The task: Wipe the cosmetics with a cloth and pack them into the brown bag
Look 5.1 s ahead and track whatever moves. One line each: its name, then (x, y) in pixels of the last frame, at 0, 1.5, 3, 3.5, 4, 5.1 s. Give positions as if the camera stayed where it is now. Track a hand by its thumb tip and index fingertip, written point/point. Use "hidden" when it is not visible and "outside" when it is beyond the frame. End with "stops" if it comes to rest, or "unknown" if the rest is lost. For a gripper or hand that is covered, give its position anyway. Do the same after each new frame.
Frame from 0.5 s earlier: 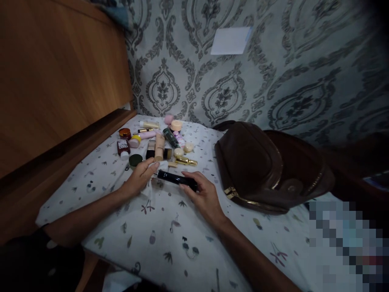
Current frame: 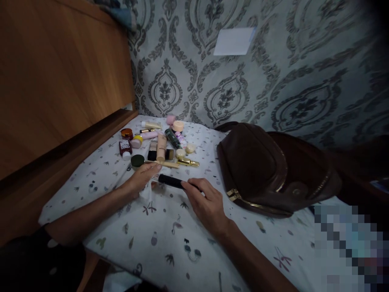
white wiping cloth: (148, 189) (153, 179) (150, 174) (151, 171) (157, 176) (175, 167)
left hand: (166, 164)/(161, 172) (163, 166)/(163, 171) (162, 162)/(159, 167) (163, 166)/(161, 166) (166, 160)/(162, 166) (189, 175)/(186, 173)
right hand: (188, 189)/(178, 184) (189, 177)/(188, 188) (179, 191)/(178, 180) (183, 183)/(177, 197) (174, 192)/(173, 192) (182, 186)/(184, 188)

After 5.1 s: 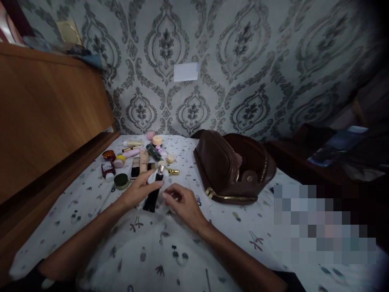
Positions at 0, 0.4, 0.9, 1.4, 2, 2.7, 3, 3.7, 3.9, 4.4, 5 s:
black cosmetic tube: (154, 191) (164, 195) (164, 187) (165, 183) (157, 184) (157, 175) (156, 180) (154, 182) stops
white wiping cloth: (153, 178) (161, 194) (158, 185) (156, 176) (147, 183) (163, 203) (151, 197) (150, 209) (143, 198) (152, 200) (160, 211)
left hand: (165, 182)/(164, 182) (167, 200)/(164, 193) (157, 187)/(162, 177) (152, 184)/(163, 173) (147, 170)/(147, 165) (171, 194)/(170, 185) (159, 179)/(157, 176) (162, 186)/(162, 186) (154, 176)/(152, 174) (157, 176)/(157, 175) (169, 187)/(164, 180)
right hand: (162, 194)/(164, 196) (171, 186)/(173, 189) (177, 182)/(182, 190) (176, 184)/(178, 191) (164, 196)/(170, 198) (165, 193)/(171, 197) (165, 197)/(171, 202) (166, 194)/(166, 203) (165, 194)/(167, 203) (169, 198)/(170, 203) (168, 207)/(167, 197)

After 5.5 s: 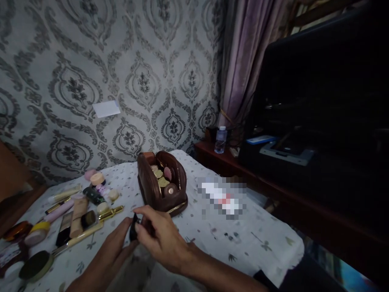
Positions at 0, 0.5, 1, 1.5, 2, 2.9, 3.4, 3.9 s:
black cosmetic tube: (134, 229) (185, 194) (170, 151) hidden hidden hidden hidden hidden
white wiping cloth: (128, 238) (169, 201) (155, 193) (155, 193) (155, 193) (154, 193) (148, 202) (129, 234)
left hand: (131, 242)/(133, 221) (176, 200)/(178, 192) (156, 187)/(154, 180) (155, 186)/(154, 180) (155, 186)/(156, 179) (155, 188)/(156, 179) (147, 199)/(146, 184) (131, 242)/(135, 227)
right hand: (136, 226)/(129, 214) (200, 181)/(201, 194) (174, 144)/(173, 150) (148, 151)/(144, 151) (145, 153)/(146, 154) (149, 159)/(148, 158) (151, 160)/(153, 161) (156, 154)/(156, 159)

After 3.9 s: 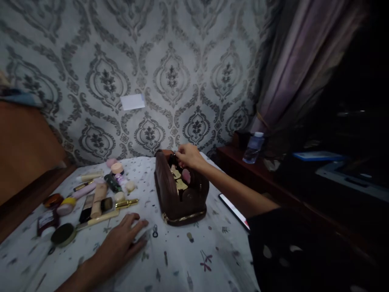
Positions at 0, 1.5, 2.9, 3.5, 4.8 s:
shiny gold tube: (126, 204) (112, 206) (120, 205) stops
left hand: (142, 238)/(147, 223) (120, 227)/(118, 228) (120, 228)/(121, 228) (120, 229)/(120, 229) (121, 228)/(119, 235)
right hand: (177, 153)/(176, 158) (117, 205)/(116, 204) (96, 184)/(96, 183) (123, 183)/(127, 181) (85, 179)/(87, 174)

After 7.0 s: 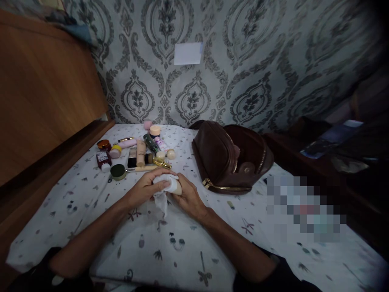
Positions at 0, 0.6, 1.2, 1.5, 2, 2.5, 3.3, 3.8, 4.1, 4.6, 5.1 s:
white wiping cloth: (163, 191) (163, 184) (165, 190) (162, 190) (159, 183) (157, 189) (150, 185) (164, 175) (156, 169) (164, 173) (161, 179)
cream tube with white cap: (176, 187) (176, 184) (171, 190) (171, 190) (172, 182) (172, 180) (170, 184) (178, 180) (176, 180) (176, 175) (176, 175)
left hand: (170, 180)/(174, 175) (163, 177)/(167, 178) (164, 179)/(162, 186) (162, 171)/(160, 182) (169, 180)/(168, 172) (167, 174)/(166, 171) (149, 161)/(152, 173) (170, 179)/(170, 165) (162, 168)/(165, 168) (166, 173)/(172, 176) (162, 177)/(165, 174)
right hand: (169, 188)/(171, 187) (171, 188)/(171, 185) (170, 191)/(168, 190) (168, 190)/(166, 189) (167, 188)/(167, 174) (166, 188)/(174, 177) (165, 187)/(165, 186) (176, 174)/(170, 170) (173, 176)/(169, 174) (173, 178)/(171, 167) (173, 181)/(175, 166)

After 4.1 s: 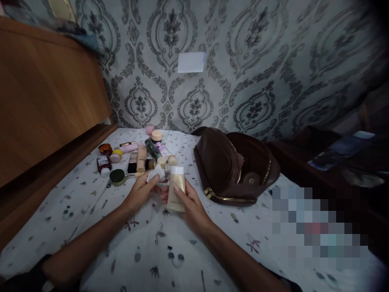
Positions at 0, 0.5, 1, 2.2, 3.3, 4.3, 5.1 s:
white wiping cloth: (156, 176) (164, 180) (160, 187) (154, 180) (180, 204) (184, 205) (184, 208)
cream tube with white cap: (176, 189) (176, 183) (176, 184) (172, 187) (186, 182) (184, 184) (181, 186)
left hand: (161, 175)/(165, 174) (166, 181)/(172, 184) (162, 184)/(165, 182) (159, 179)/(161, 177) (171, 207)/(190, 201) (173, 212)/(192, 205) (174, 214)/(195, 207)
right hand: (173, 184)/(169, 182) (173, 187)/(171, 174) (173, 189)/(175, 174) (171, 193)/(170, 177) (190, 171)/(178, 175) (187, 173)/(178, 183) unknown

